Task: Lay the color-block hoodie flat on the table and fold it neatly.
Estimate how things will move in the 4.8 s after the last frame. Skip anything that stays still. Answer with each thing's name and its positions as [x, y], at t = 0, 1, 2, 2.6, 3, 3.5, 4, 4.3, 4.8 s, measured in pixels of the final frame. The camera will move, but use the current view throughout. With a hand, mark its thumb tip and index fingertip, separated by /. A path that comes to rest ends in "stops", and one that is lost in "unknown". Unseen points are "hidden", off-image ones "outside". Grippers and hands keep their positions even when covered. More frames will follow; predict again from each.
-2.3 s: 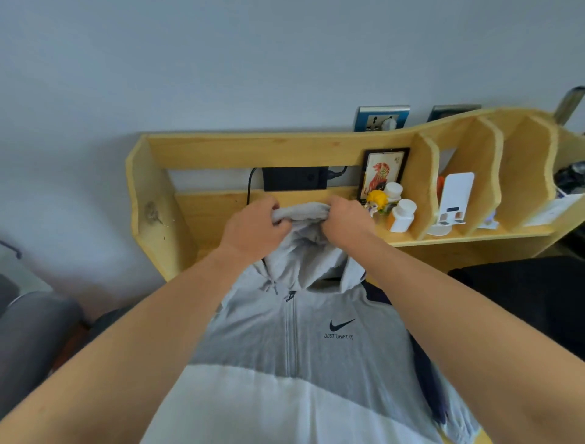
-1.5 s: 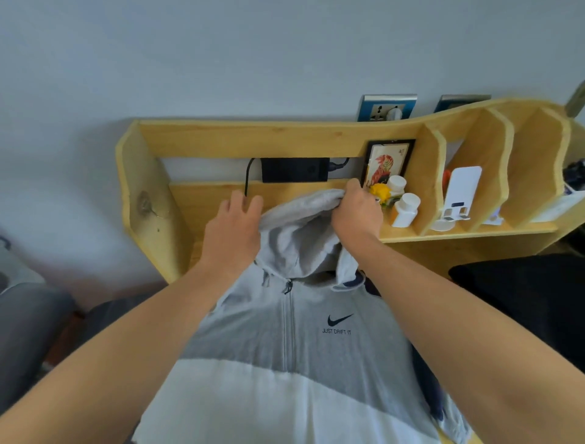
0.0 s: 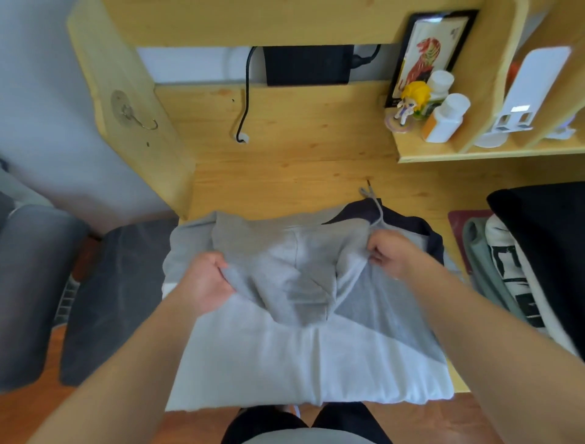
gray and white color-block hoodie: [309, 307] [307, 302] [308, 304] [309, 296] [309, 300] [302, 291] [308, 300] stops
left hand: [231, 266]/[249, 252] [285, 306]/[297, 299] [231, 211]/[232, 210] [272, 235]/[275, 230] [276, 261]/[271, 253] [259, 186]/[263, 186] [254, 265]/[254, 274] [233, 246]/[247, 266] [228, 232]/[230, 224]
right hand: [370, 251]/[365, 243] [366, 234]/[362, 231] [358, 216]/[359, 213] [351, 240]/[344, 236] [342, 258]/[332, 239] [359, 190]/[355, 194] [377, 272]/[365, 270] [363, 230]/[356, 251] [369, 231]/[366, 220]

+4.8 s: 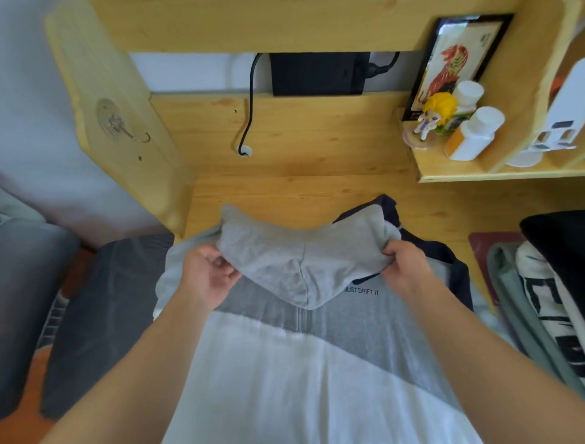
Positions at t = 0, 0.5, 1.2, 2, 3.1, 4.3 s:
gray and white color-block hoodie: [313, 334] [311, 323] [310, 326] [307, 319] [309, 323] [313, 340]
left hand: [226, 256]/[228, 246] [234, 237]/[233, 225] [230, 235]/[243, 232] [281, 243]/[282, 222] [325, 275]/[321, 243] [344, 340]/[338, 353]
right hand: [384, 256]/[379, 243] [382, 241]/[378, 231] [331, 305]/[325, 292] [340, 242]/[342, 219] [516, 388]/[505, 371] [445, 342]/[435, 294]

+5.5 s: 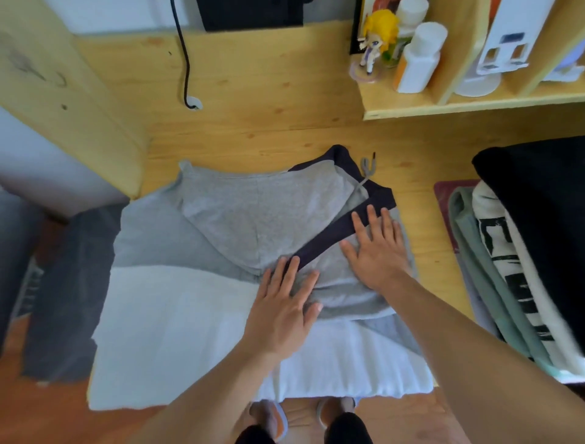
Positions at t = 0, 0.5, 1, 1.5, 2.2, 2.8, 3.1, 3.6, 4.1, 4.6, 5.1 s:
gray and white color-block hoodie: [256, 288] [263, 291] [264, 289] [270, 295] [281, 288] [280, 285] [286, 283] [273, 286] [273, 286] [280, 294] [284, 317]
left hand: [316, 302]/[313, 272] [107, 308]/[94, 309] [82, 315]/[82, 304] [162, 347]/[166, 349] [186, 221]/[193, 213] [221, 279]/[216, 250] [220, 268]/[213, 240] [275, 307]/[267, 271] [256, 273]/[245, 258] outside/[171, 427] [163, 437]/[155, 413]
right hand: [345, 239]/[359, 212] [237, 280]/[252, 249] [263, 268]/[276, 236] [298, 225]/[290, 227] [276, 297]/[274, 296] [297, 283]/[307, 265] [321, 302]/[325, 270] [308, 314]/[314, 286] [293, 289]/[304, 261] [392, 434]/[392, 416] [410, 425]/[406, 408]

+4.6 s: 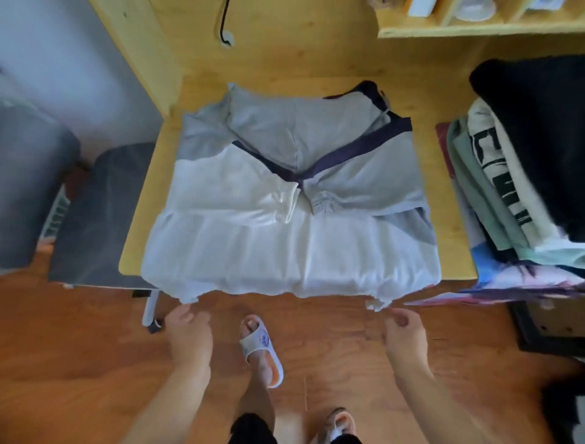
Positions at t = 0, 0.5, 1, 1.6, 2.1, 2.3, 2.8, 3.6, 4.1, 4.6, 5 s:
gray and white color-block hoodie: [294, 201] [297, 216] [297, 214] [300, 192] [294, 170] [295, 170] [288, 170] [269, 200] [260, 172] [298, 179] [289, 187]
left hand: [206, 315]/[191, 303] [184, 311]/[176, 297] [212, 233]/[209, 203] [258, 153]/[278, 150] [198, 98]/[197, 86] [275, 244]/[285, 217] [165, 279]/[168, 295] [121, 289]/[126, 268] [66, 159]/[58, 163] [235, 170]/[219, 159] [210, 139]/[204, 120]
right hand: [387, 323]/[387, 310] [403, 313]/[401, 305] [369, 266]/[381, 251] [316, 256]/[326, 249] [335, 210]/[336, 190] [316, 218]/[318, 198] [335, 233]/[337, 209] [389, 291]/[394, 277] [421, 150]/[426, 149] [354, 155]/[358, 141] [347, 135]/[350, 131]

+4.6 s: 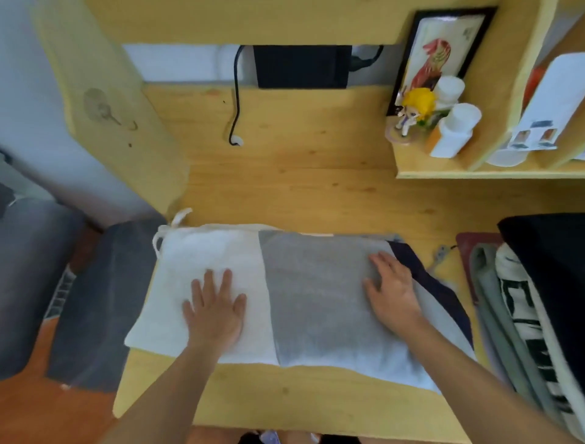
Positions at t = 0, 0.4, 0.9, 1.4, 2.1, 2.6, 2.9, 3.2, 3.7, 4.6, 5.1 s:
gray and white color-block hoodie: [306, 300] [294, 302] [292, 297] [283, 292] [303, 308] [306, 306] [309, 303] [303, 304] [293, 312] [241, 333] [328, 322]
left hand: [239, 289]/[223, 270] [214, 253]/[209, 231] [191, 222]/[186, 216] [312, 276]/[307, 247] [243, 323]/[238, 294] [213, 247]/[202, 247] [188, 229]/[174, 224] [185, 298]/[162, 285] [169, 312]/[172, 312] [191, 293]/[191, 256] [320, 374]/[314, 339]
right hand: [367, 279]/[372, 258] [359, 248]/[363, 238] [372, 249]/[368, 241] [343, 282]/[357, 263] [387, 324]/[407, 301] [314, 241]/[319, 241] [312, 239]/[314, 233] [258, 285]/[276, 257] [243, 325]/[261, 290] [311, 302]/[308, 289] [365, 319]/[374, 312]

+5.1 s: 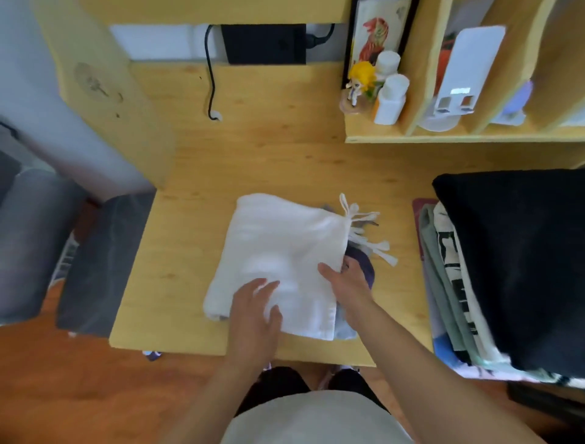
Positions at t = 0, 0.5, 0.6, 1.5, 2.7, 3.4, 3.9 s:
gray and white color-block hoodie: [285, 265] [299, 267] [302, 272] [285, 274] [283, 318] outside outside
left hand: [275, 304]/[272, 279] [238, 305]/[236, 287] [232, 307]/[241, 276] [258, 284]/[266, 263] [238, 296]/[254, 291] outside outside
right hand: [317, 264]/[328, 260] [357, 268]/[356, 260] [363, 286]/[365, 282] [324, 273]/[346, 252] [336, 316]/[354, 300] outside outside

